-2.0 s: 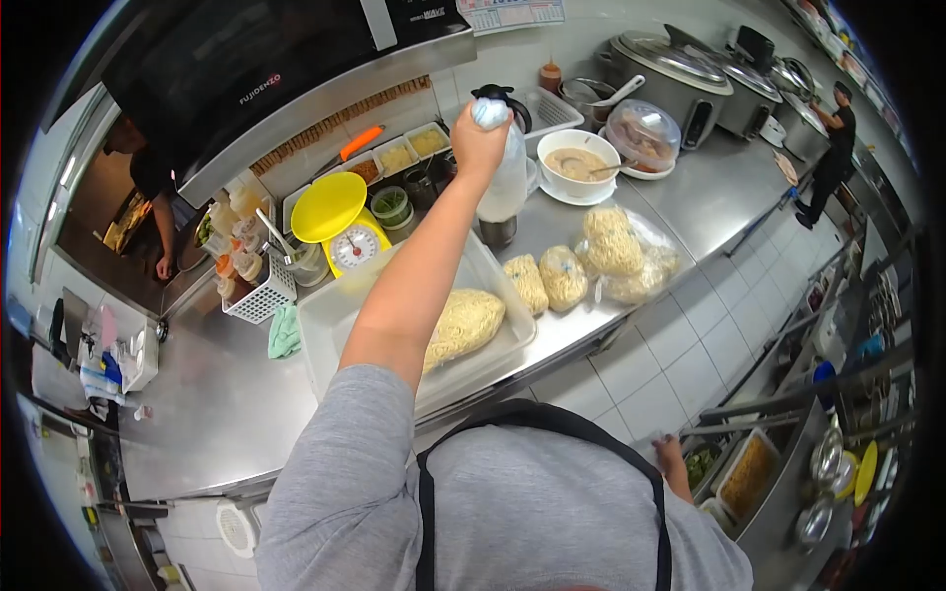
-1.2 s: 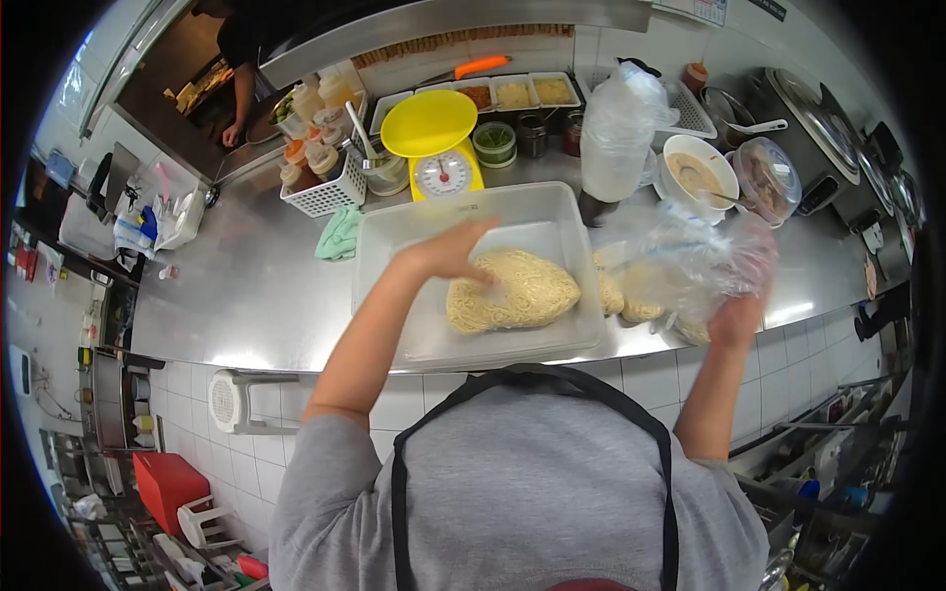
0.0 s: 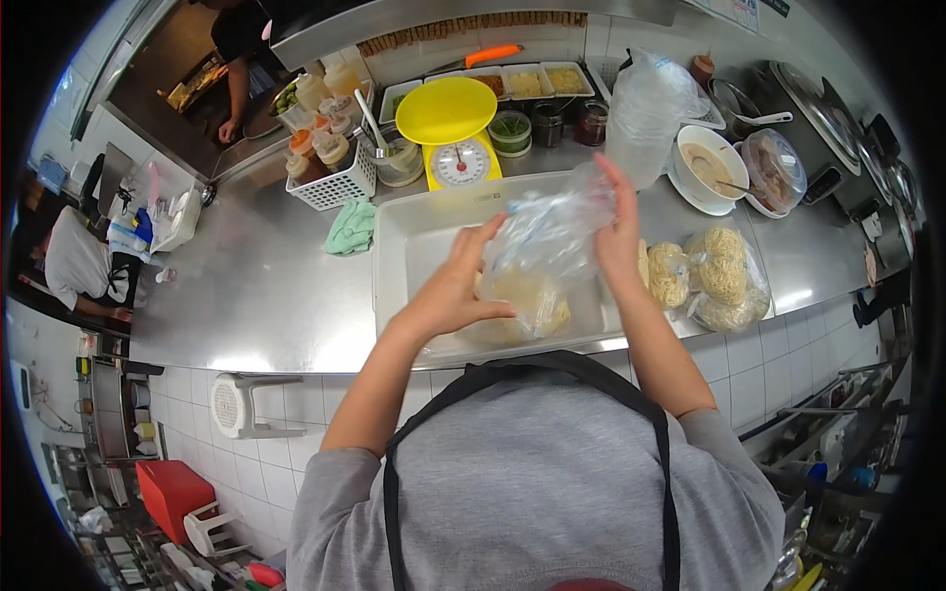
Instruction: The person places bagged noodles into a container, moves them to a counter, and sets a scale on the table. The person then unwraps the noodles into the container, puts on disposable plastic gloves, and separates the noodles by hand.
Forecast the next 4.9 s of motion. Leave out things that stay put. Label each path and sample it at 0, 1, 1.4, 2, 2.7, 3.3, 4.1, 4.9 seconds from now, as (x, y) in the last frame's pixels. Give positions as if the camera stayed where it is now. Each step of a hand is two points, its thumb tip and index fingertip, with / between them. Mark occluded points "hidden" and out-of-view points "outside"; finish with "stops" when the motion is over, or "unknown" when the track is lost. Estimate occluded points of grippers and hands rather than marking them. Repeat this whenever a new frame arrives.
empty clear plastic bag: (550, 229) (527, 255) (505, 275) (481, 259) (528, 302) (493, 287) (529, 326) (319, 567)
left hand: (517, 309)/(506, 241) (534, 278)/(515, 229) (488, 273)/(494, 253) (486, 271)/(471, 248) (511, 288)/(505, 250) (489, 281)/(480, 256) (505, 359)/(494, 323) (318, 585)/(302, 574)
right hand: (602, 200)/(604, 157) (537, 266)/(530, 231) (517, 289)/(504, 256) (518, 295)/(518, 239) (550, 303)/(540, 286) (520, 312)/(508, 288) (533, 339)/(526, 323) (314, 575)/(301, 579)

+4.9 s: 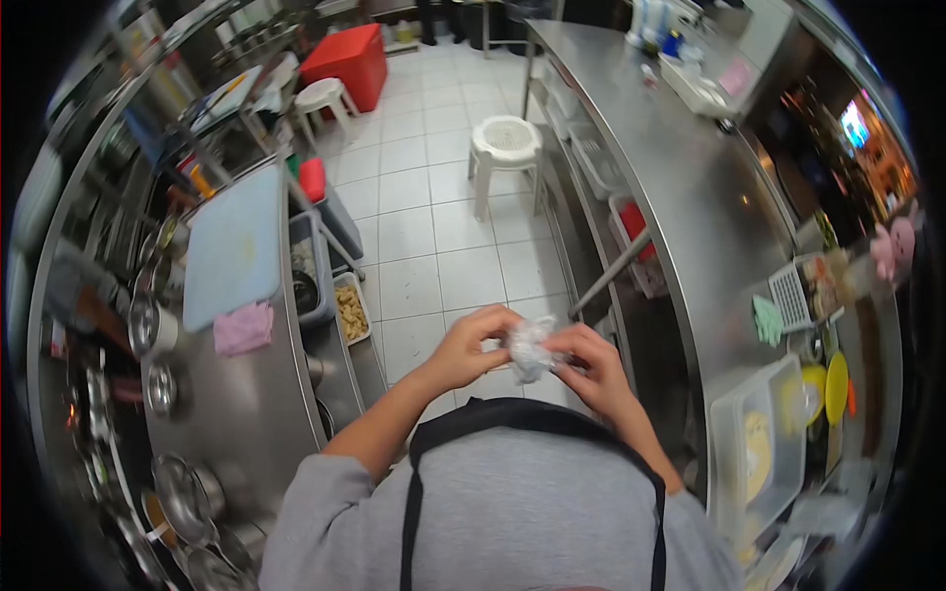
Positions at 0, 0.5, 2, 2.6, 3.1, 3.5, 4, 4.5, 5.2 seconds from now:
empty clear plastic bag: (529, 347) (355, 213) (204, 205) (210, 214) hidden hidden hidden hidden hidden
left hand: (520, 358)/(533, 333) (333, 224)/(330, 207) (209, 198)/(203, 202) (241, 183)/(234, 195) (383, 135)/(383, 133) (508, 200)/(519, 198) (481, 211)/(484, 211) (578, 241)/(581, 242) (550, 256)/(547, 254)
right hand: (559, 364)/(550, 344) (555, 371)/(559, 362) (462, 145)/(465, 149) (462, 161)/(467, 166) (460, 313)/(465, 322) (456, 380)/(456, 388) (581, 330)/(581, 339) (855, 292)/(856, 295) (889, 344)/(893, 330)

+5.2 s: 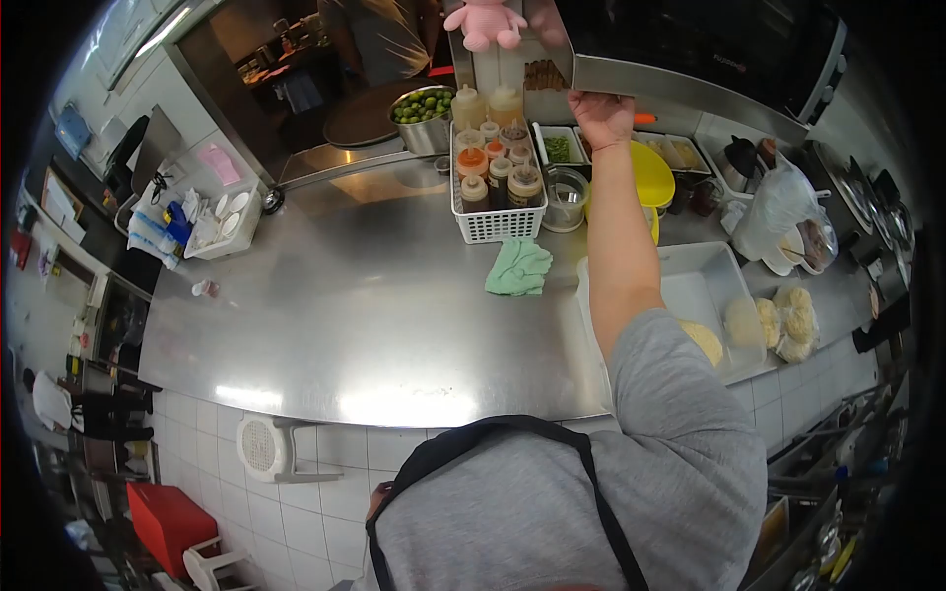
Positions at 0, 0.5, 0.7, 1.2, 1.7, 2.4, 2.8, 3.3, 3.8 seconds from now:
clear disposable glove: hidden hidden (601, 104) (617, 222) (617, 297) (653, 282) (642, 289) (646, 293) (640, 308)
crumpled clear plastic glove: hidden hidden hidden hidden (672, 313) (703, 245) (712, 221) hidden hidden
left hand: (395, 483)/(392, 481) (406, 507)/(402, 505) (405, 503)/(401, 500) (460, 402)/(468, 364) (625, 304)/(621, 287) (658, 294)/(649, 287) (644, 309)/(634, 303) (644, 313)/(636, 304) (639, 321)/(638, 300)
right hand: (629, 77)/(615, 65) (622, 74)/(611, 61) (614, 99)/(605, 88) (658, 187)/(639, 179) (716, 295)/(701, 294) (700, 203)/(697, 202) (706, 211)/(713, 209) (664, 71)/(644, 57) (666, 74)/(647, 57)

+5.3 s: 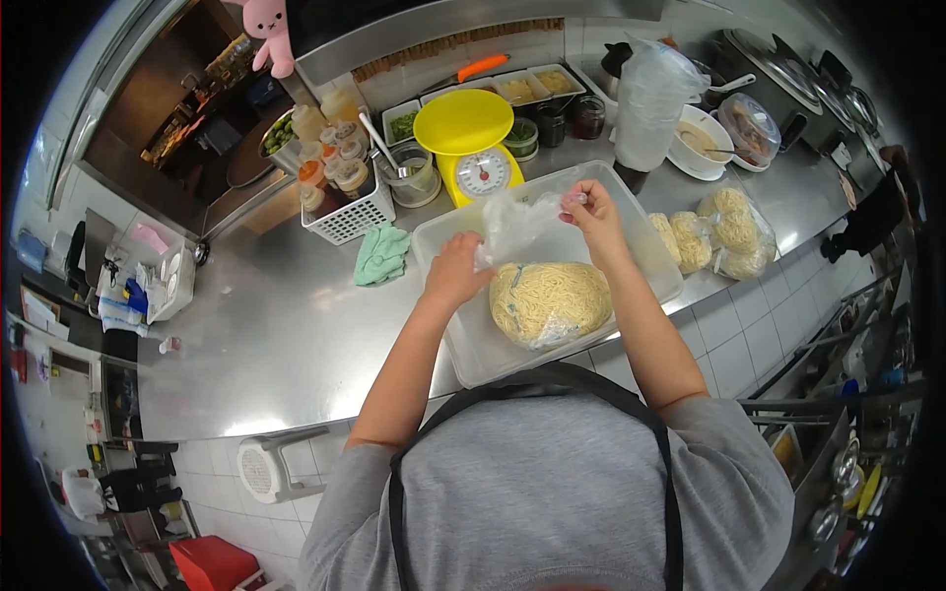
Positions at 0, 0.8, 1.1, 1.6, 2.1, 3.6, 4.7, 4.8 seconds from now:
clear disposable glove: (520, 222) (501, 188) (520, 223) (531, 216) (538, 233) (618, 190) (596, 215) (602, 218)
left hand: (492, 259)/(477, 237) (501, 198)/(493, 205) (539, 234)/(525, 239) (513, 215)/(498, 225) (546, 249)/(540, 230) (581, 281)/(586, 249) (597, 270)/(587, 270) (591, 275)/(581, 276)
right hand: (566, 196)/(572, 192) (566, 211)/(577, 190) (552, 226)/(560, 222) (566, 211)/(577, 204) (552, 248)/(549, 238) (631, 201)/(613, 185) (633, 173)/(591, 177) (633, 176)/(597, 172)

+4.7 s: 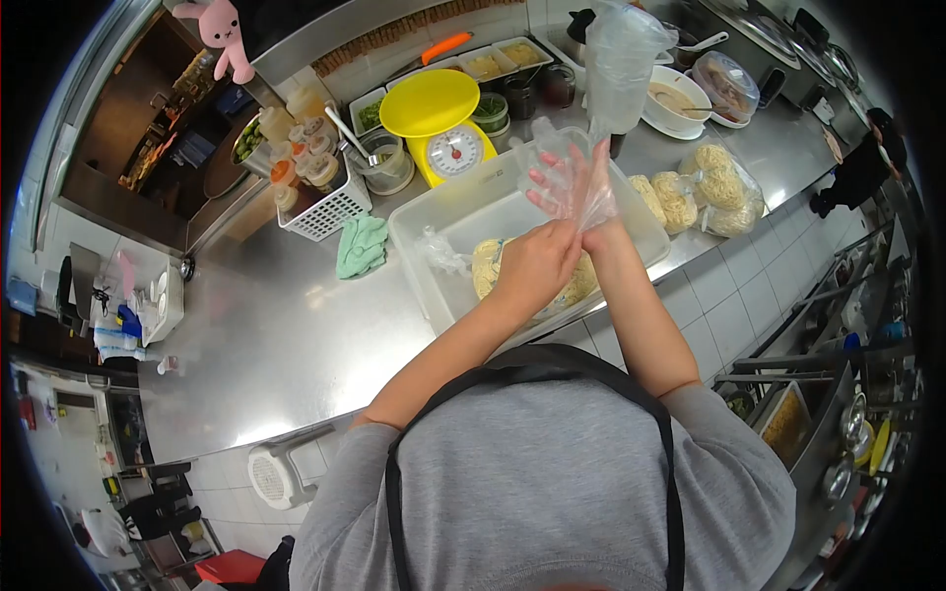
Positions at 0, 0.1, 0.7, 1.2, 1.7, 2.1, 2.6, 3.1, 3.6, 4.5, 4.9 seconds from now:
clear disposable glove: (443, 253) (443, 253) (452, 262) (501, 222) (501, 210) (476, 173) (489, 201) (493, 182) (451, 157) (482, 175) (501, 179)
left hand: (576, 236)/(566, 237) (571, 241)/(561, 244) (446, 240)/(447, 230) (500, 217)/(488, 209) (484, 205)/(476, 207) (447, 187)/(446, 195) (479, 195)/(468, 203) (473, 206)/(452, 194) (416, 173)/(465, 164) (469, 197)/(475, 191) (496, 194)/(487, 181)
right hand: (605, 134)/(563, 143) (605, 137)/(569, 138) (544, 162)/(567, 128) (512, 223)/(509, 205) (515, 203)/(515, 184) (555, 159)/(566, 155) (501, 221)/(502, 207) (535, 190)/(539, 183) (495, 236)/(499, 206) (508, 209)/(513, 204) (499, 232)/(495, 220)

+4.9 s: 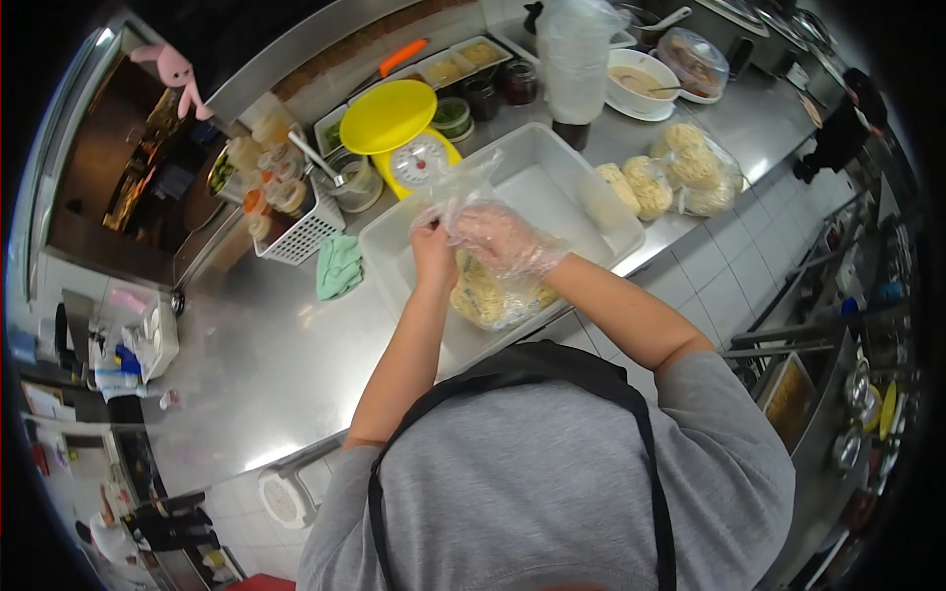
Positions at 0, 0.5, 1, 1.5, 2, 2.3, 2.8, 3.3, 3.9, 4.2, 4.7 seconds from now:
clear disposable glove: (455, 189) (445, 200) (451, 216) (445, 215) (453, 208) (433, 192) (431, 228) (423, 229) (410, 216) (408, 218) (411, 210)
left hand: (458, 203)/(448, 190) (402, 199)/(440, 171) (426, 196)/(446, 186) (417, 200)/(438, 182) (436, 202)/(445, 191) (436, 205)/(434, 188) (402, 210)/(441, 183) (369, 208)/(447, 186) (344, 221)/(406, 163) (350, 221)/(399, 172) (350, 213)/(398, 165)
right hand: (462, 241)/(457, 230) (455, 226)/(461, 216) (447, 259)/(442, 242) (459, 244)/(458, 232) (459, 231)/(470, 226) (459, 263)/(461, 243) (453, 267)/(458, 239) (449, 282)/(446, 262) (447, 288)/(425, 258) (453, 255)/(452, 249) (440, 261)/(443, 266)

